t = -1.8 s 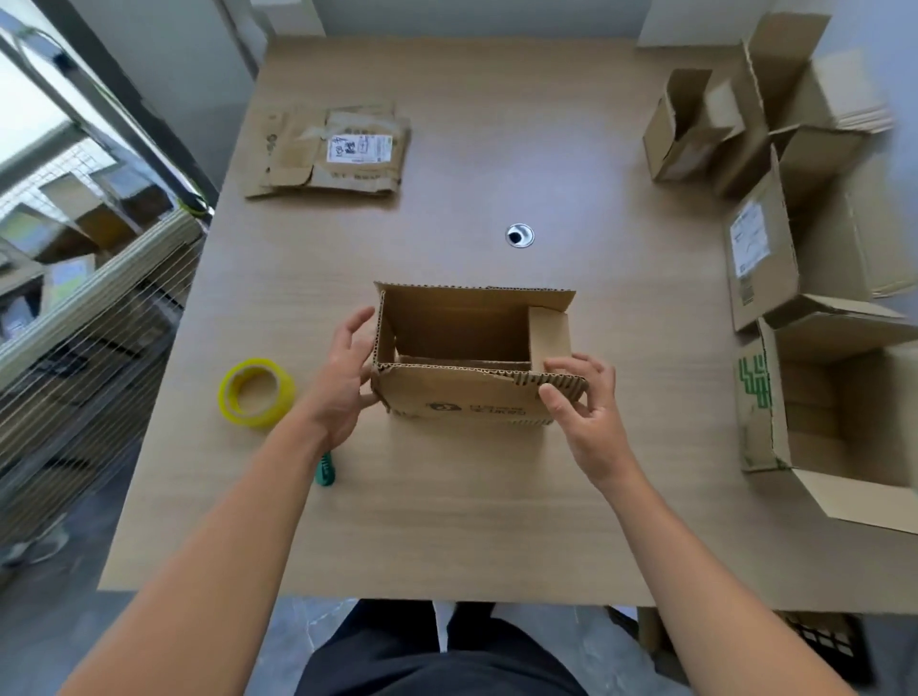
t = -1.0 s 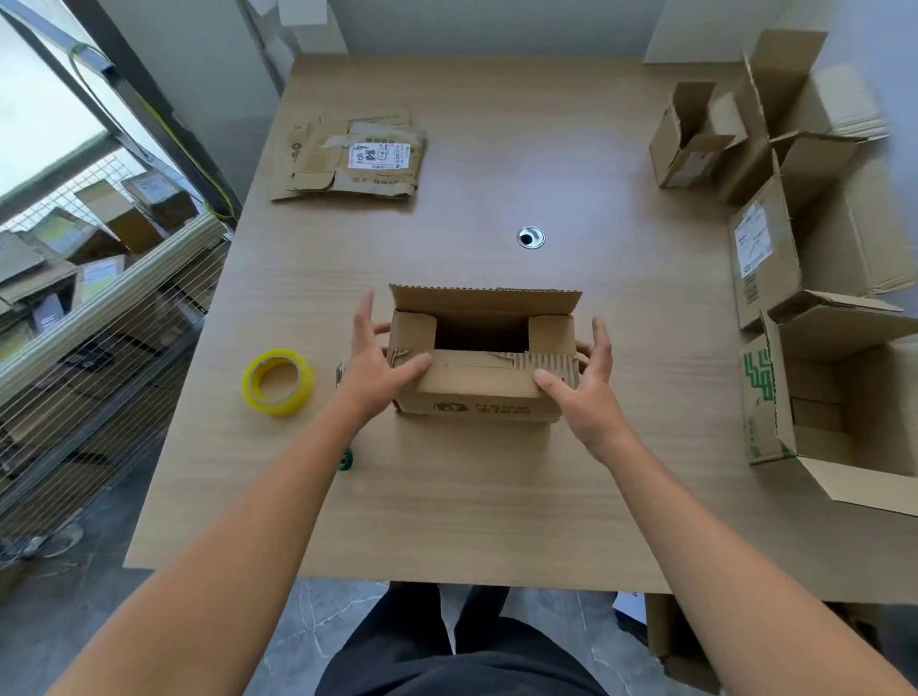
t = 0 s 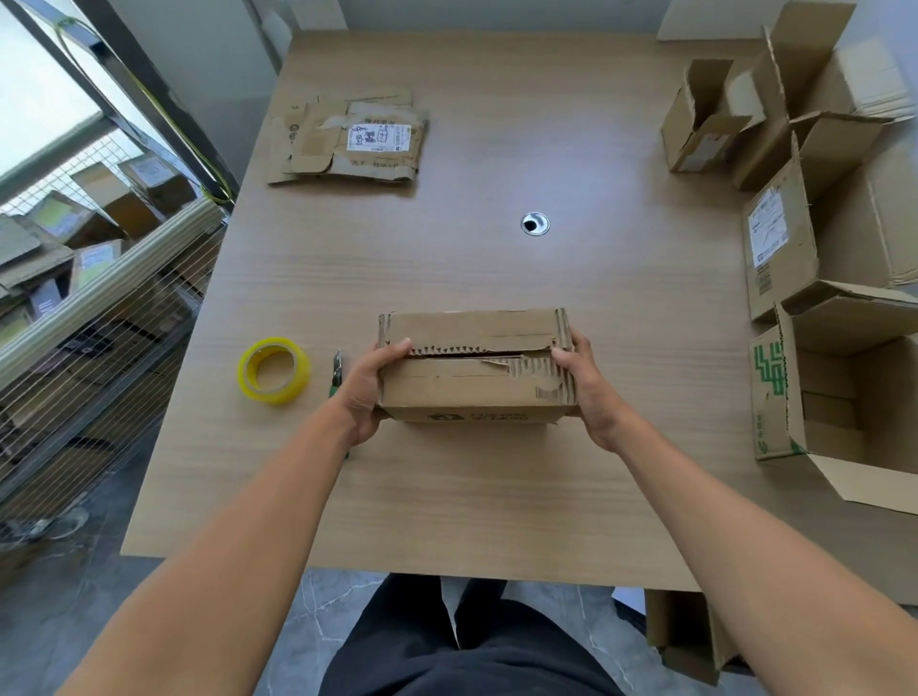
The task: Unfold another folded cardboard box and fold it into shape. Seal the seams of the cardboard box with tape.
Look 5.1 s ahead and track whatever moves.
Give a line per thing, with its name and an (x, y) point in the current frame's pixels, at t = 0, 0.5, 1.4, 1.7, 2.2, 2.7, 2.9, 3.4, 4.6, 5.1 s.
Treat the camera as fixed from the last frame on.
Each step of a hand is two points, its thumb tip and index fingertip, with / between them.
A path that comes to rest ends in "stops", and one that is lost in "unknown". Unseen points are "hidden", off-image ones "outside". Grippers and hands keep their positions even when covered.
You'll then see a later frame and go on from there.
brown cardboard box: (476, 364) (484, 358) (483, 361) (481, 361) (490, 369) (485, 371) (483, 381) (478, 418) (430, 396) (436, 407)
yellow tape roll: (273, 372) (273, 372) (273, 372) (273, 372) (273, 372) (273, 372) (273, 372) (273, 372) (292, 330) (390, 349)
left hand: (414, 344)/(419, 347) (411, 338)/(417, 335) (377, 332)/(408, 332) (377, 335)/(410, 341) (386, 358)/(427, 358) (407, 358)/(419, 369) (406, 370)/(413, 375) (409, 406)/(389, 392) (320, 356)/(308, 349) (412, 386)/(393, 376)
right hand: (553, 347)/(553, 327) (566, 324)/(552, 319) (574, 341)/(552, 340) (570, 335)/(548, 335) (571, 334)/(548, 346) (566, 331)/(547, 335) (562, 332)/(553, 323) (546, 390)/(583, 342) (446, 395)/(452, 352) (437, 369)/(442, 342)

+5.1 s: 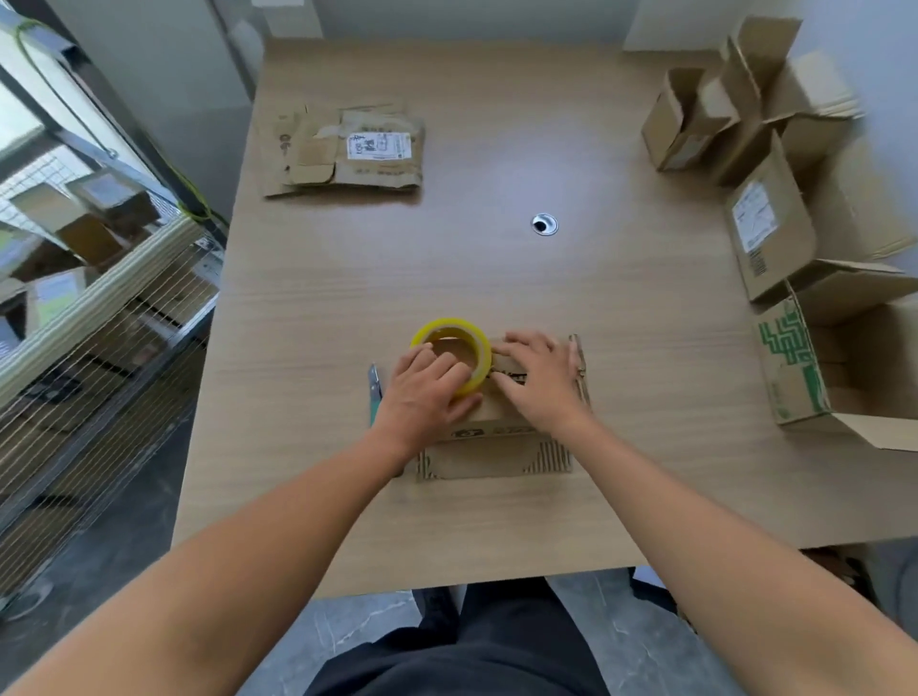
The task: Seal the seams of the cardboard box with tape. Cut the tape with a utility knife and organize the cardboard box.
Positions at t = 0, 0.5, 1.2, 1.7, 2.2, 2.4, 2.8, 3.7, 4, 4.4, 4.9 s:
brown cardboard box: (499, 409) (489, 398) (510, 396) (512, 400) (514, 400) (513, 398) (514, 397) (487, 392) (492, 391) (507, 381) (501, 387)
yellow tape roll: (450, 356) (446, 346) (459, 341) (472, 349) (474, 350) (473, 347) (474, 348) (381, 372) (395, 392) stops
green utility knife: (376, 400) (376, 400) (376, 400) (376, 400) (376, 400) (376, 400) (376, 400) (376, 400) (376, 400) (376, 400) (411, 465)
left hand: (475, 391)/(453, 383) (476, 381)/(445, 376) (475, 375)/(459, 357) (482, 382)/(466, 372) (483, 385)/(468, 375) (482, 383)/(469, 373) (483, 384)/(470, 371) (407, 366)/(370, 368) (416, 380)/(436, 340) stops
right hand: (494, 371)/(494, 345) (506, 382)/(510, 386) (587, 357)/(597, 371) (597, 355)/(604, 368) (593, 362)/(597, 376) (593, 361)/(588, 381) (586, 338)/(594, 316) (518, 357)/(533, 319) (514, 357)/(528, 312) (413, 500)/(404, 461) (418, 489)/(429, 457)

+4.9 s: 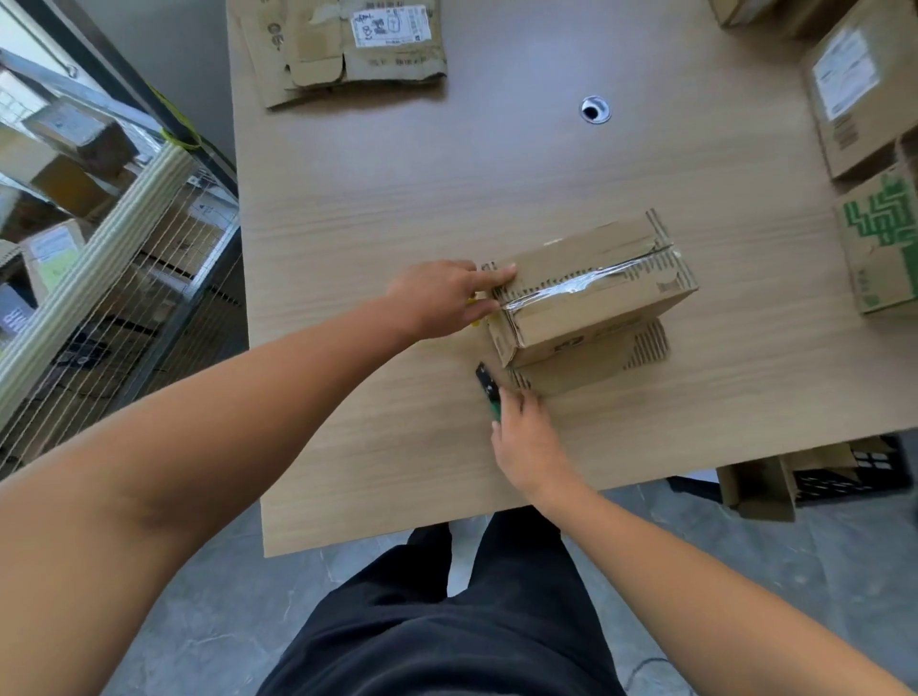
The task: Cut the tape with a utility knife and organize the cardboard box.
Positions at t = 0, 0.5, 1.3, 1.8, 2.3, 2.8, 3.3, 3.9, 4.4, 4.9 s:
brown cardboard box: (591, 301) (596, 289) (582, 290) (571, 271) (573, 264) (581, 260) (557, 222) (543, 205) stops
yellow tape roll: (473, 313) (462, 331) (424, 362) (369, 360) (429, 273) (475, 281) (469, 280) (535, 334) (592, 377) (435, 395)
green utility knife: (491, 393) (523, 296) (517, 364) (509, 393) (541, 336) (546, 327) (582, 283) (622, 299) (678, 305) (660, 306)
left hand: (496, 297)/(512, 261) (485, 310)/(485, 276) (472, 327)/(465, 332) (465, 340)/(456, 345) (468, 279)/(441, 270) (501, 317)/(474, 273) (495, 276)/(486, 277) (570, 300)/(565, 301) (591, 349)/(588, 334) (489, 345)/(492, 346)
right hand: (500, 416)/(505, 384) (519, 286)/(510, 306) (495, 340)/(505, 352) (486, 360)/(492, 350) (523, 310)/(524, 321) (508, 329)/(542, 310) (548, 304)/(566, 279) (582, 296)/(585, 285) (641, 308)/(652, 314) (619, 291)/(639, 314)

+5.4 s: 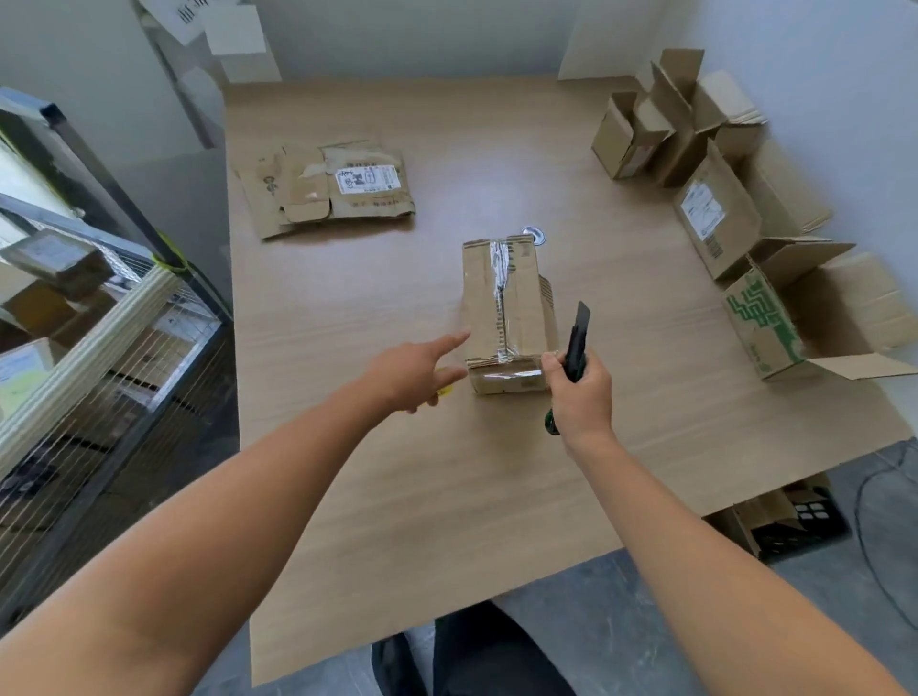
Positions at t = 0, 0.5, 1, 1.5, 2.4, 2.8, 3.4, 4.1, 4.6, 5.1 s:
brown cardboard box: (505, 311) (514, 307) (510, 305) (512, 303) (517, 299) (514, 291) (518, 282) (525, 283) (521, 284) (515, 284)
yellow tape roll: (442, 387) (465, 362) (461, 359) (467, 361) (463, 367) (482, 365) (481, 349) (478, 357) (464, 324) (468, 312)
green utility knife: (571, 366) (566, 374) (554, 367) (533, 381) (532, 378) (547, 360) (589, 322) (540, 398) (546, 402) (553, 356)
left hand: (464, 367)/(467, 329) (483, 355)/(489, 332) (482, 356)/(483, 336) (488, 354)/(488, 334) (483, 361)/(484, 331) (499, 354)/(493, 354) (497, 343)/(492, 348) (492, 352)/(491, 354) (479, 318)/(471, 315) (516, 360)/(483, 304)
right hand: (547, 356)/(557, 371) (550, 356)/(558, 365) (542, 361)/(545, 350) (538, 355)/(522, 341) (531, 354)/(517, 341) (538, 346)/(528, 330) (567, 311)/(553, 322) (516, 370)/(533, 399) (513, 383)/(536, 397) (539, 354)/(531, 336)

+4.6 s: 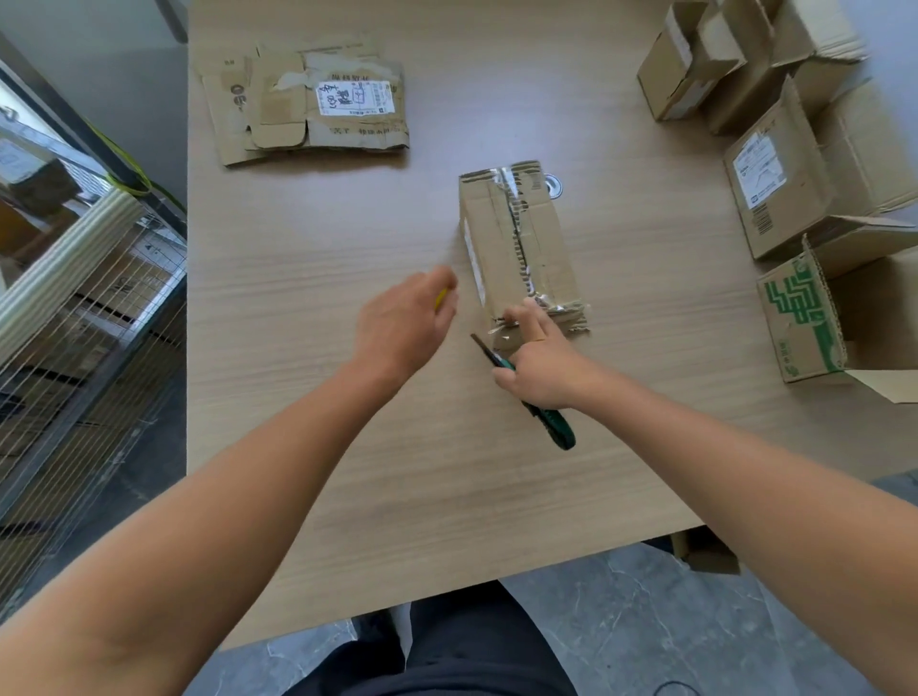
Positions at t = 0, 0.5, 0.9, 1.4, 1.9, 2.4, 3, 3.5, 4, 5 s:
brown cardboard box: (518, 251) (511, 249) (516, 249) (514, 239) (511, 229) (501, 232) (496, 226) (508, 270) (452, 301) (406, 278)
yellow tape roll: (439, 299) (448, 282) (468, 288) (431, 294) (420, 295) (426, 238) (412, 130) (426, 223) (337, 295) (347, 334)
green utility knife: (528, 395) (543, 345) (554, 334) (522, 337) (512, 330) (579, 293) (574, 281) (509, 258) (454, 333) (486, 322)
left hand: (458, 294)/(450, 288) (498, 345)/(468, 273) (492, 321)/(473, 273) (459, 313)/(440, 280) (450, 306)/(430, 280) (452, 249)/(433, 223) (442, 144)/(415, 122) (459, 237)/(432, 224) (371, 320)/(350, 285) (361, 335)/(370, 324)
right hand: (493, 370)/(519, 386) (525, 342)/(520, 318) (530, 329)/(538, 336) (517, 308)/(537, 317) (509, 302)/(520, 277) (568, 274)/(563, 271) (563, 265)/(566, 247) (522, 279)/(516, 235) (469, 331)/(441, 294) (453, 315)/(463, 326)

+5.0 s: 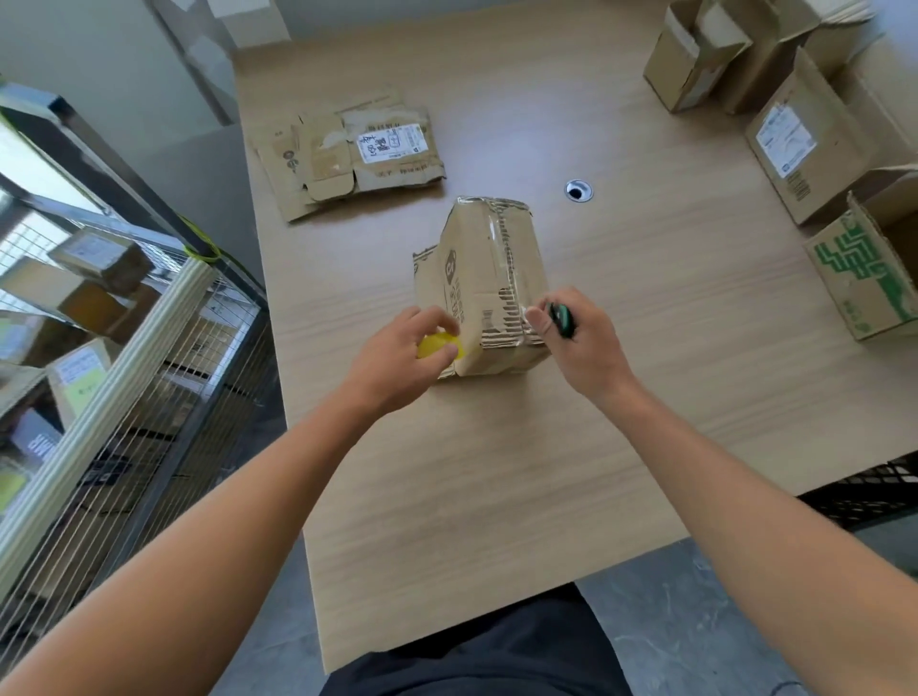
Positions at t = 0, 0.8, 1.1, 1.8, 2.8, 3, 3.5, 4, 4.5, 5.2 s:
brown cardboard box: (482, 290) (492, 299) (492, 299) (492, 299) (485, 286) (484, 284) (473, 279) (463, 276) (458, 275) (458, 266)
yellow tape roll: (438, 347) (505, 400) (509, 414) (456, 393) (439, 353) (440, 354) (442, 353) (441, 370) (423, 364) (441, 354)
green utility knife: (561, 319) (555, 375) (572, 379) (618, 361) (550, 349) (543, 357) (550, 339) (504, 350) (512, 339) (500, 325)
left hand: (450, 346)/(456, 335) (514, 393)/(517, 354) (511, 407)/(500, 411) (488, 386)/(461, 359) (470, 360)/(457, 314) (472, 361)/(457, 313) (469, 356)/(452, 320) (453, 350)/(454, 306) (440, 359)/(435, 352) (458, 351)/(446, 349)
right hand: (528, 317)/(539, 325) (527, 386)/(533, 394) (543, 391)/(553, 402) (581, 358)/(596, 370) (532, 346)/(546, 320) (530, 338)/(532, 326) (532, 334)/(546, 330) (507, 340)/(504, 337) (516, 331)/(510, 330) (484, 318)/(494, 325)

